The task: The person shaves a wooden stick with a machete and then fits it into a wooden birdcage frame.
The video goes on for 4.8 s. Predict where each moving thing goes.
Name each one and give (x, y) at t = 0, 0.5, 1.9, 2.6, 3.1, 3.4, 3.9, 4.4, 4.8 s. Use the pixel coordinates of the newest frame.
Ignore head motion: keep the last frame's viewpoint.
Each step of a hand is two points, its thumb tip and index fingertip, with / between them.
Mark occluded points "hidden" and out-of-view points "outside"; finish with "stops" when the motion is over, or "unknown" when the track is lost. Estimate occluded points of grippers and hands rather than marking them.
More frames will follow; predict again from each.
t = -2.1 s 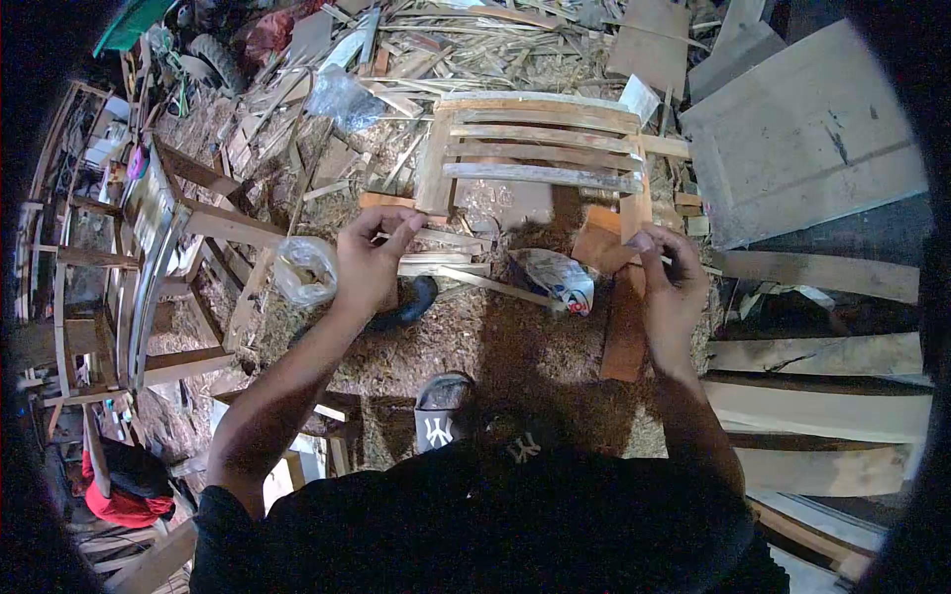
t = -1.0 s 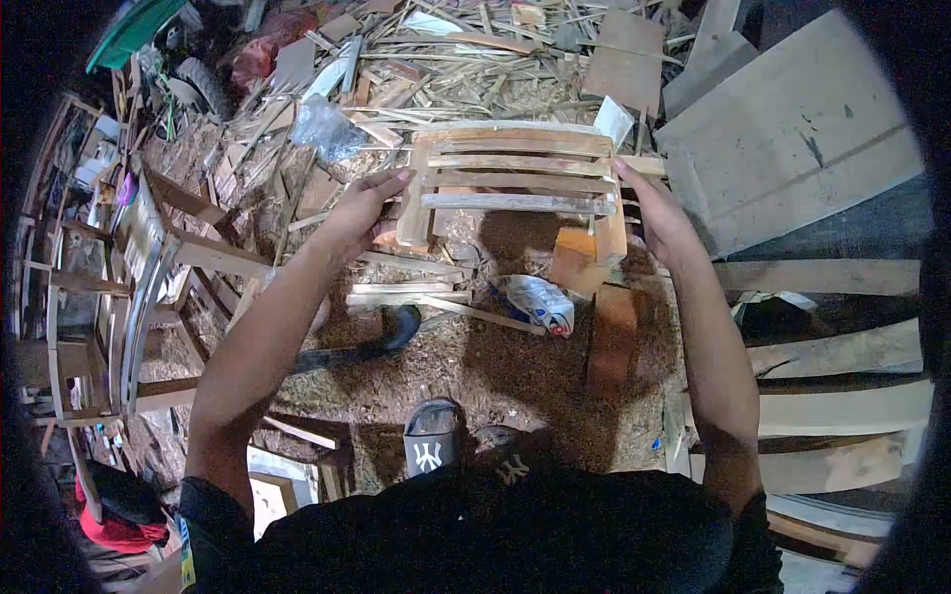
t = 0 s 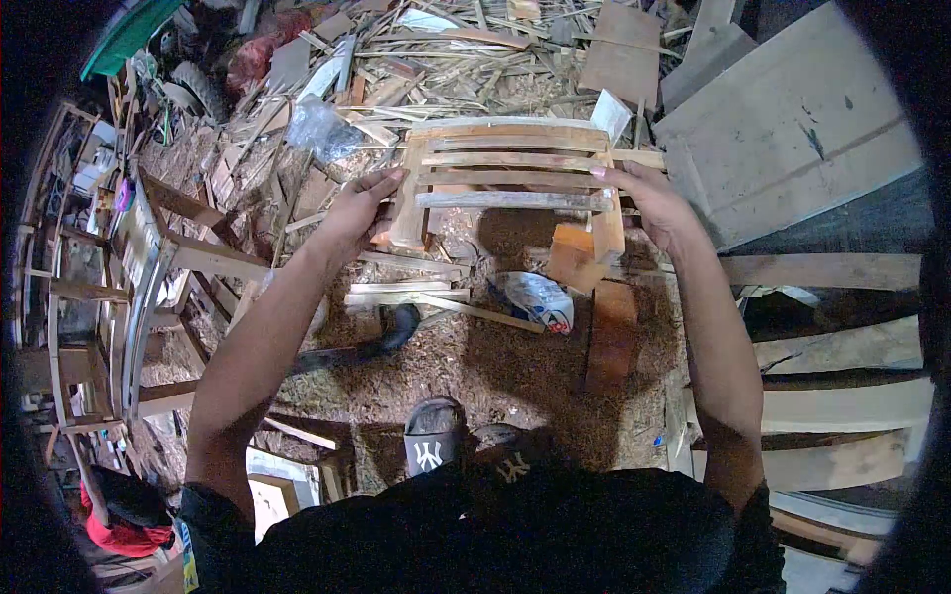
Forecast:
left hand: (398, 168)/(410, 173) (399, 168)/(412, 174) (423, 173)/(408, 173) (432, 186)/(406, 169) (430, 186)/(402, 170) (432, 187)/(405, 172) (417, 147)/(410, 156) (419, 142)/(411, 149) (414, 134)/(413, 148)
right hand: (595, 165)/(597, 169) (599, 167)/(602, 165) (598, 169)/(598, 167) (600, 169)/(599, 165) (602, 171)/(601, 166) (596, 193)/(597, 165) (603, 132)/(597, 144) (591, 138)/(596, 139) (591, 136)/(596, 140)

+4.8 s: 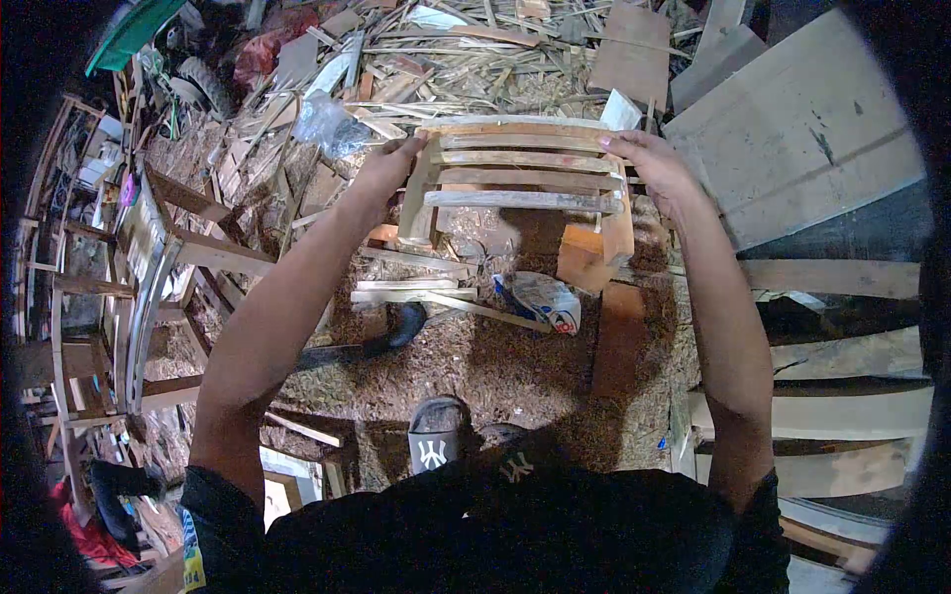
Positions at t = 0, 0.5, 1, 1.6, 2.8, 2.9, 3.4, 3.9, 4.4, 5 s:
wooden birdcage frame: (517, 178) (517, 179) (519, 178) (515, 163) (498, 147) (503, 149) (509, 159) (512, 162) (509, 185) (509, 197)
left hand: (423, 132)/(421, 146) (441, 134)/(414, 143) (417, 141)/(419, 157) (398, 133)/(404, 155) (383, 124)/(402, 130) (388, 126)/(407, 131) (400, 132)/(422, 142) (402, 132)/(424, 142) (393, 136)/(420, 153) (387, 144)/(415, 162)
right hand: (601, 136)/(606, 140) (605, 133)/(606, 139) (622, 156)/(610, 170) (628, 154)/(610, 158) (604, 170)/(597, 141) (605, 174)/(600, 144) (606, 188)/(601, 158) (605, 194)/(601, 166) (596, 224)/(600, 170) (598, 228)/(600, 182)

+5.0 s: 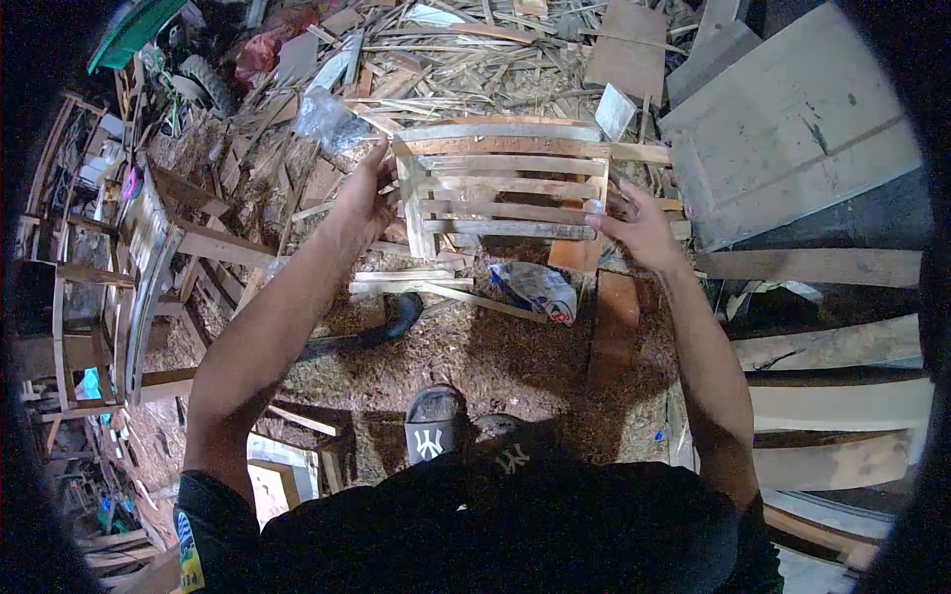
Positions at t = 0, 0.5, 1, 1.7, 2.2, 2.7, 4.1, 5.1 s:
wooden birdcage frame: (502, 186) (499, 189) (503, 191) (502, 190) (499, 190) (494, 192) (459, 185) (455, 191)
left hand: (384, 135)/(411, 153) (377, 136)/(410, 160) (382, 136)/(414, 157) (430, 194)/(415, 159) (424, 194)/(415, 162) (418, 190)/(414, 169) (383, 186)/(378, 176) (378, 192)/(373, 184)
right hand: (590, 214)/(592, 170) (590, 209)/(590, 172) (593, 210)/(593, 172) (596, 209)/(590, 188) (596, 206)/(587, 193) (587, 197)/(581, 188) (550, 175)/(546, 182) (538, 175)/(539, 182)

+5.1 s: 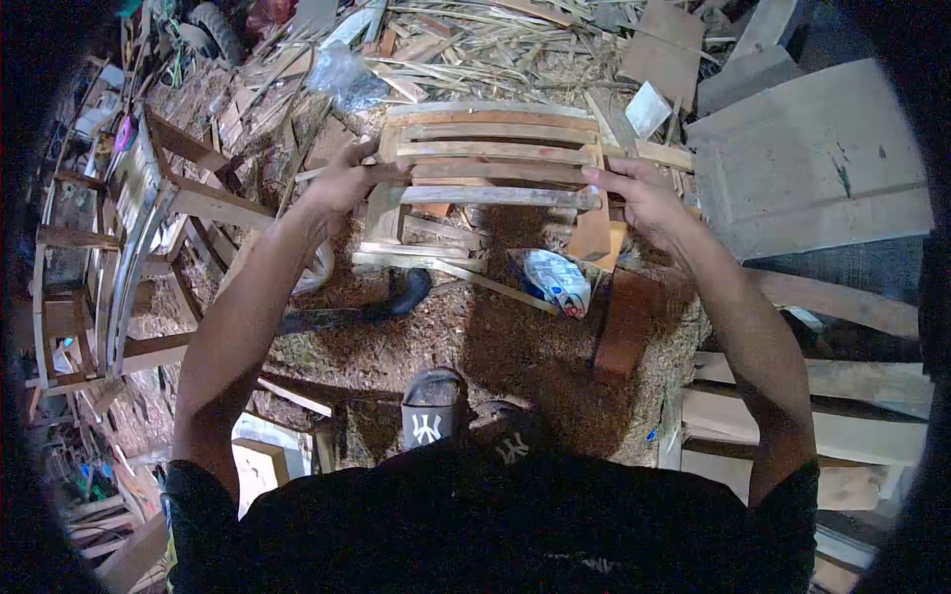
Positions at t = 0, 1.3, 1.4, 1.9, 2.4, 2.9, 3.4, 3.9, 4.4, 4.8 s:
wooden birdcage frame: (493, 171) (490, 161) (490, 156) stops
left hand: (408, 161)/(399, 151) (409, 143)/(393, 143) (408, 138)/(393, 138) (400, 127)/(380, 121) (393, 149)/(387, 112) (386, 221)/(394, 135) (391, 216)/(388, 138) (393, 201)/(393, 135) stops
right hand: (585, 168)/(581, 174) (568, 234)/(569, 158) (567, 225)/(571, 150) (570, 192)/(574, 134) (571, 202)/(575, 141) (569, 204)/(575, 143) (570, 203)/(566, 138) (569, 196)/(574, 118) (569, 202)/(575, 139) (570, 207)/(578, 144)

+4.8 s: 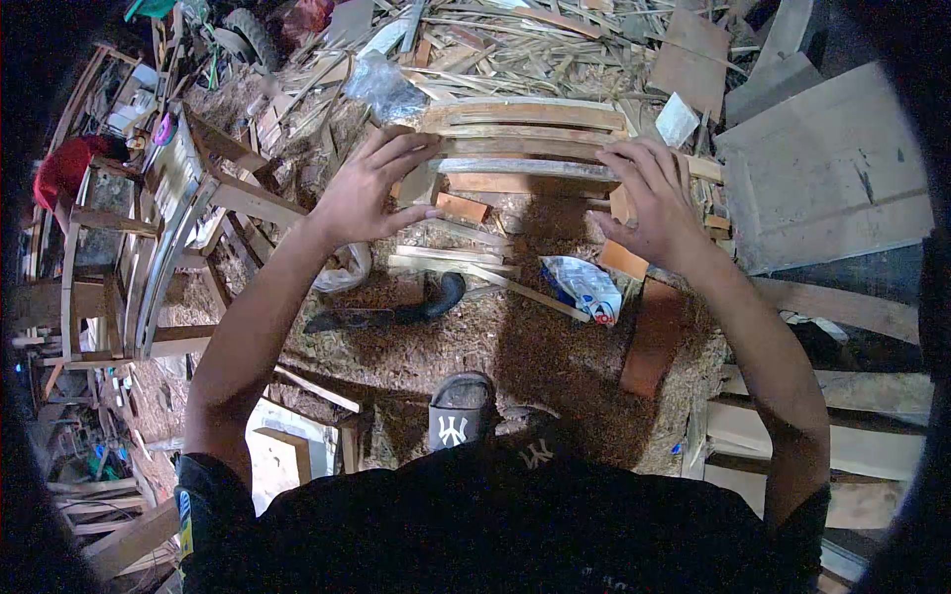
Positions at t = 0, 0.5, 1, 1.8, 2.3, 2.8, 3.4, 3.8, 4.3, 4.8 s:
left hand: (431, 203)/(435, 141) (432, 206)/(436, 147) (433, 207)/(436, 149) (436, 205)/(434, 148) (441, 205)/(432, 151) (442, 212)/(429, 160) (437, 204)/(426, 147) (432, 201)/(425, 139) (434, 203)/(437, 140) (430, 212)/(425, 153)
right hand: (600, 213)/(607, 151) (601, 212)/(605, 152) (599, 213)/(605, 157) (605, 210)/(604, 151) (613, 204)/(602, 150) (613, 202)/(604, 154) (611, 204)/(604, 153) (607, 214)/(630, 125) (614, 209)/(606, 128) (607, 222)/(603, 151)

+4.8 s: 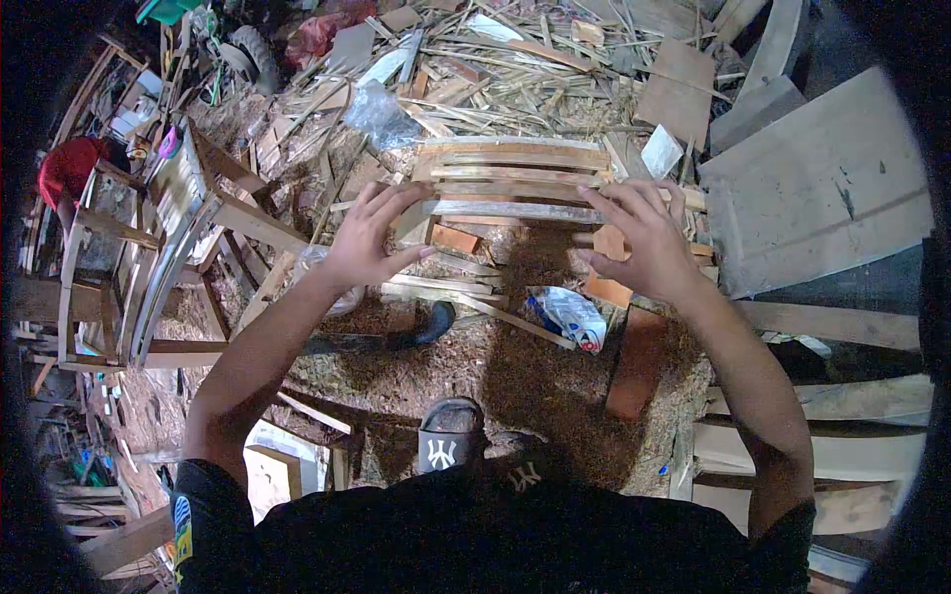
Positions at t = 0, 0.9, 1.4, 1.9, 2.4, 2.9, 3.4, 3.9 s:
wooden birdcage frame: (511, 196) (512, 198) (513, 221) (512, 235) (513, 192) (521, 175) (523, 170) (525, 161)
left hand: (424, 243)/(421, 187) (413, 163)/(423, 174) (411, 161)/(422, 181) (414, 159)/(423, 177) (414, 141)/(426, 141) (425, 145)/(435, 133) (436, 145)/(445, 130) (436, 140)/(443, 124)
right hand: (590, 254)/(587, 187) (630, 164)/(626, 166) (609, 164)/(591, 188) (611, 160)/(599, 181) (605, 149)/(595, 147) (606, 154)/(607, 141) (606, 156)/(611, 136) (607, 155)/(616, 136)

